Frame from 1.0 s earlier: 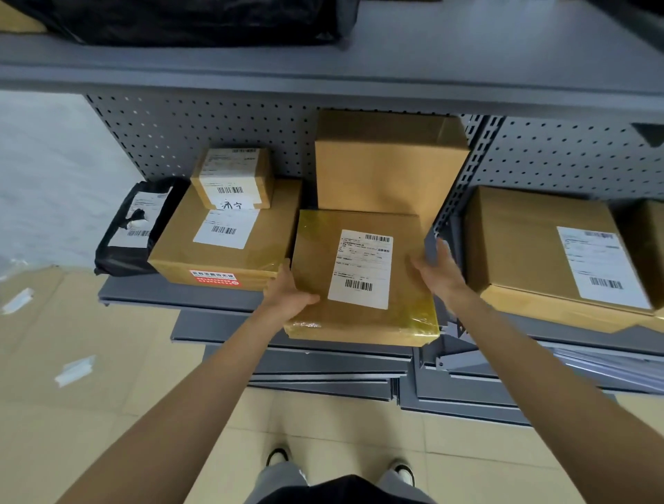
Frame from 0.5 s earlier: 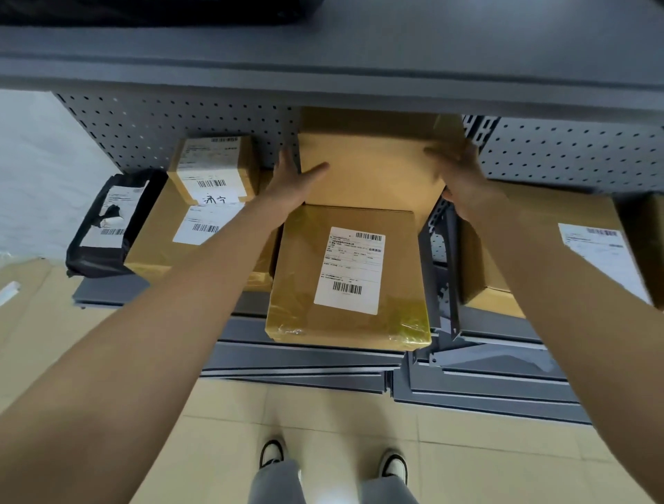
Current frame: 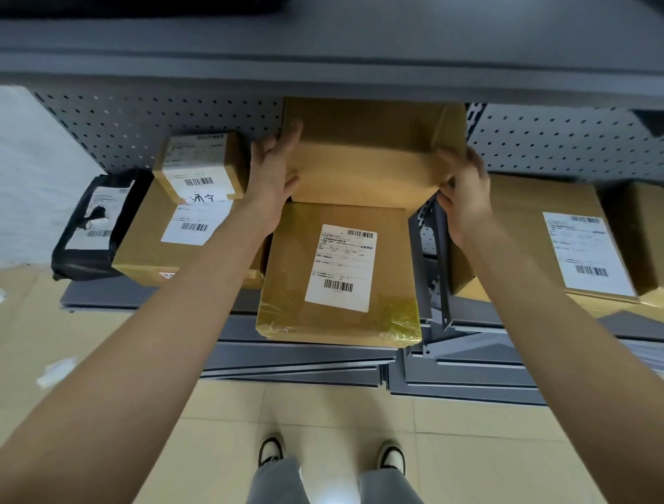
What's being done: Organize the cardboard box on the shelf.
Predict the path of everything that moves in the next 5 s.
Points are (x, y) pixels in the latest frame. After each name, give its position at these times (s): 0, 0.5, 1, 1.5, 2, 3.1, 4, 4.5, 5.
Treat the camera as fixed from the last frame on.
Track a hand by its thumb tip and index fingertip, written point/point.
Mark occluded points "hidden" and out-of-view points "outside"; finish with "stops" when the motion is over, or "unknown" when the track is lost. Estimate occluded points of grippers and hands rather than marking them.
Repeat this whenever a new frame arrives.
large cardboard box with slanted label: (371, 154) (364, 221) (357, 241) (352, 255) (350, 210) (325, 204) stops
flat cardboard box with shipping label: (545, 244) (545, 244) (545, 244) (545, 244) (545, 244) (545, 243) (523, 244) stops
cardboard box with handwritten sticker: (638, 241) (638, 241) (638, 241) (638, 241) (638, 241) (638, 241) (662, 260) (611, 253) (577, 248)
left hand: (301, 127)/(282, 133) (261, 229)/(272, 242) (261, 278)/(264, 275) (270, 287)/(268, 283) (283, 226)/(272, 246) (517, 281)/(477, 255) (570, 281)/(529, 224) outside/(659, 251) outside/(652, 263)
right hand: (433, 153)/(453, 145) (470, 225)/(453, 242) (436, 284)/(440, 277) (419, 307)/(417, 305) (408, 239)/(411, 243) (607, 286)/(615, 279) outside outside outside

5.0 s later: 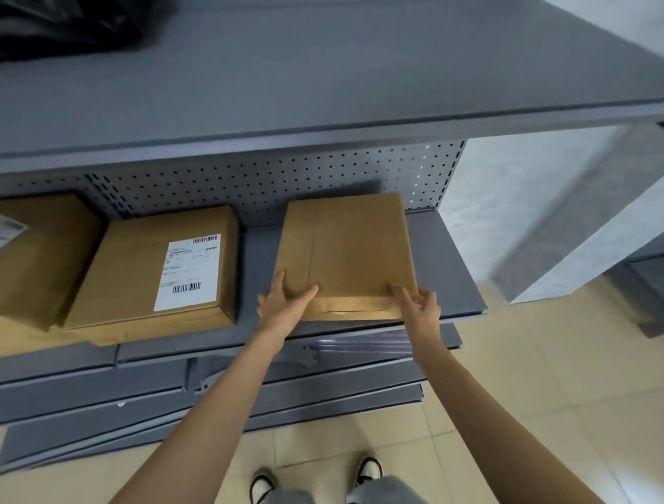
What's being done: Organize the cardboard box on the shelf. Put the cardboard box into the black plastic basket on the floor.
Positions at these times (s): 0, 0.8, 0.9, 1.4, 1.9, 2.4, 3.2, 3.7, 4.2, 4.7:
cardboard box with handwritten sticker: (347, 255) (271, 260) (273, 266) (297, 254) (386, 271) (525, 438) hidden hidden hidden hidden
left hand: (318, 283)/(280, 268) (262, 243)/(220, 237) (247, 260)/(206, 248) (225, 276)/(236, 270) (327, 268)/(319, 241) outside/(473, 399) unknown
right hand: (393, 283)/(409, 287) (311, 268)/(323, 250) (342, 263)/(353, 255) (399, 245)/(397, 248) (416, 322)/(449, 291) outside unknown

